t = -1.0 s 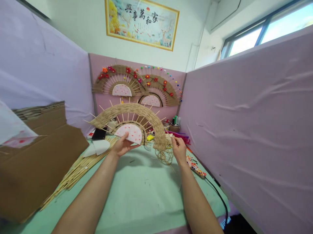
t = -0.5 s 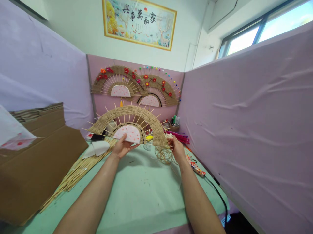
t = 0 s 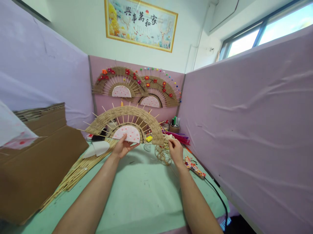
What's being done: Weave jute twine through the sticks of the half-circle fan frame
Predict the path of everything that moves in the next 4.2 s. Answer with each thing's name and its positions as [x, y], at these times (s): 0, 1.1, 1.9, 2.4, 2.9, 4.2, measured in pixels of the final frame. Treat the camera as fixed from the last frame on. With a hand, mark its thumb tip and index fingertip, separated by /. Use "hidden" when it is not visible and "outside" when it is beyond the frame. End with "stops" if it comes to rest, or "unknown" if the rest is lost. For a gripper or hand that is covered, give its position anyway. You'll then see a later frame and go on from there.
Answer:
half-circle woven fan frame: [128, 124] [126, 123] [121, 128] [121, 130] [125, 132] [125, 132]
left hand: [127, 134]/[130, 133] [124, 133]/[129, 131] [119, 139]/[124, 137] [119, 141]/[123, 139] [122, 143]/[126, 142] [116, 142]/[122, 140]
right hand: [169, 141]/[168, 141] [164, 142]/[162, 143] [159, 147]/[160, 150] [158, 150]/[163, 153] [158, 155]/[158, 156] [156, 152]/[156, 153]

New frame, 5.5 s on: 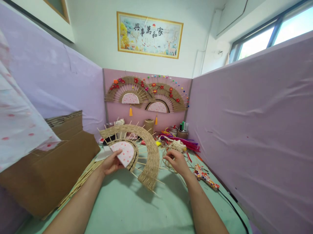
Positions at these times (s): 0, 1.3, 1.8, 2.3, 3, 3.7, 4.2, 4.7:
half-circle woven fan frame: [132, 143] [135, 145] [136, 151] [137, 156] [136, 160] [135, 164] [135, 165] [136, 168]
left hand: [123, 152]/[128, 150] [123, 150]/[130, 149] [124, 150]/[130, 150] [127, 152]/[133, 153] [125, 154]/[130, 155] [125, 157]/[131, 159] [125, 158]/[130, 160] [126, 159]/[132, 160]
right hand: [164, 156]/[167, 159] [163, 157]/[163, 160] [168, 150]/[168, 154] [169, 151]/[170, 154] stops

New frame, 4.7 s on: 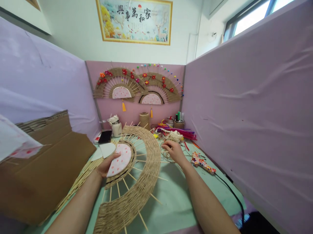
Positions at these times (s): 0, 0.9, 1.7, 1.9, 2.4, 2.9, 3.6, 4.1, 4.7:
half-circle woven fan frame: [133, 163] [137, 173] [132, 157] [129, 157] [133, 165] [138, 170] [136, 165] [140, 169] [141, 170]
loose jute twine: [167, 152] [170, 151] [167, 152] [163, 150] [169, 150] [172, 146] [169, 152] [172, 153] [173, 152]
left hand: [122, 156]/[128, 156] [126, 161]/[132, 162] [119, 152]/[125, 152] [116, 152]/[124, 151] [123, 155]/[129, 156] [128, 158]/[134, 160] [124, 155]/[131, 156] [128, 158]/[134, 160] [130, 159]/[135, 162]
right hand: [163, 145]/[162, 147] [168, 141]/[167, 142] [154, 130]/[155, 134] [149, 126]/[149, 130] [158, 125]/[158, 128] [164, 125]/[162, 125] [153, 127]/[153, 130] [155, 128]/[155, 130] [157, 128]/[156, 129]

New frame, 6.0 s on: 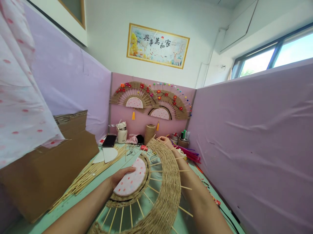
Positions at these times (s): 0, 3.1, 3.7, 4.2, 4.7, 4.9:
half-circle woven fan frame: [144, 185] [142, 192] [140, 192] [139, 194] [137, 185] [133, 181]
loose jute twine: [178, 162] [171, 168] [171, 167] [169, 168] stops
left hand: [135, 170]/[139, 175] [148, 138]/[146, 142] [144, 138]/[144, 141] [138, 151]/[138, 152] [127, 164]/[127, 165] [123, 160]/[124, 163]
right hand: [157, 136]/[156, 139] [157, 145]/[156, 148] [161, 143]/[159, 148] [157, 148]/[153, 154] unknown

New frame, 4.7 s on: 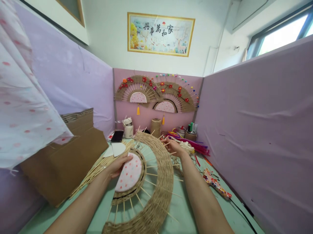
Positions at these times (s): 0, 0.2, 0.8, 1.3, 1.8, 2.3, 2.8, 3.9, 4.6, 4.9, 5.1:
half-circle woven fan frame: [144, 177] [140, 173] [138, 170] [137, 167] [137, 165] [135, 160] [134, 157] [134, 155] [134, 151] stops
left hand: [134, 158]/[134, 158] [130, 154]/[131, 156] [127, 152]/[128, 153] [125, 151]/[128, 153] [124, 150]/[126, 151] [121, 149]/[124, 149] [119, 149]/[123, 148] [118, 148]/[121, 146] stops

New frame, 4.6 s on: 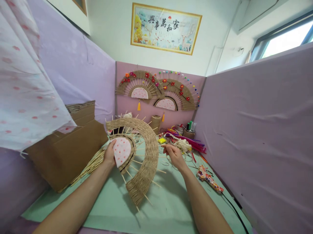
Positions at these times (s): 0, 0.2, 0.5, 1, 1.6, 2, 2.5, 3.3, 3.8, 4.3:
half-circle woven fan frame: [134, 144] [134, 143] [135, 142] [143, 135] [139, 136] [139, 135] [140, 134] [141, 133] stops
loose jute twine: [172, 158] [171, 157] [171, 157] [177, 158] [174, 157] [175, 158] stops
left hand: [117, 141]/[122, 139] [117, 141]/[120, 138] [117, 141]/[119, 139] [128, 135]/[129, 133] [123, 139]/[123, 138] [123, 139]/[123, 138] [127, 139]/[128, 136] [139, 143]/[138, 138] stops
right hand: [167, 146]/[161, 146] [168, 145]/[163, 148] [166, 147]/[164, 149] [176, 142]/[174, 143] [175, 144]/[174, 145] [173, 144]/[172, 149] [171, 146]/[171, 147] [182, 140]/[176, 143] [175, 147]/[172, 148] [174, 148]/[172, 150]

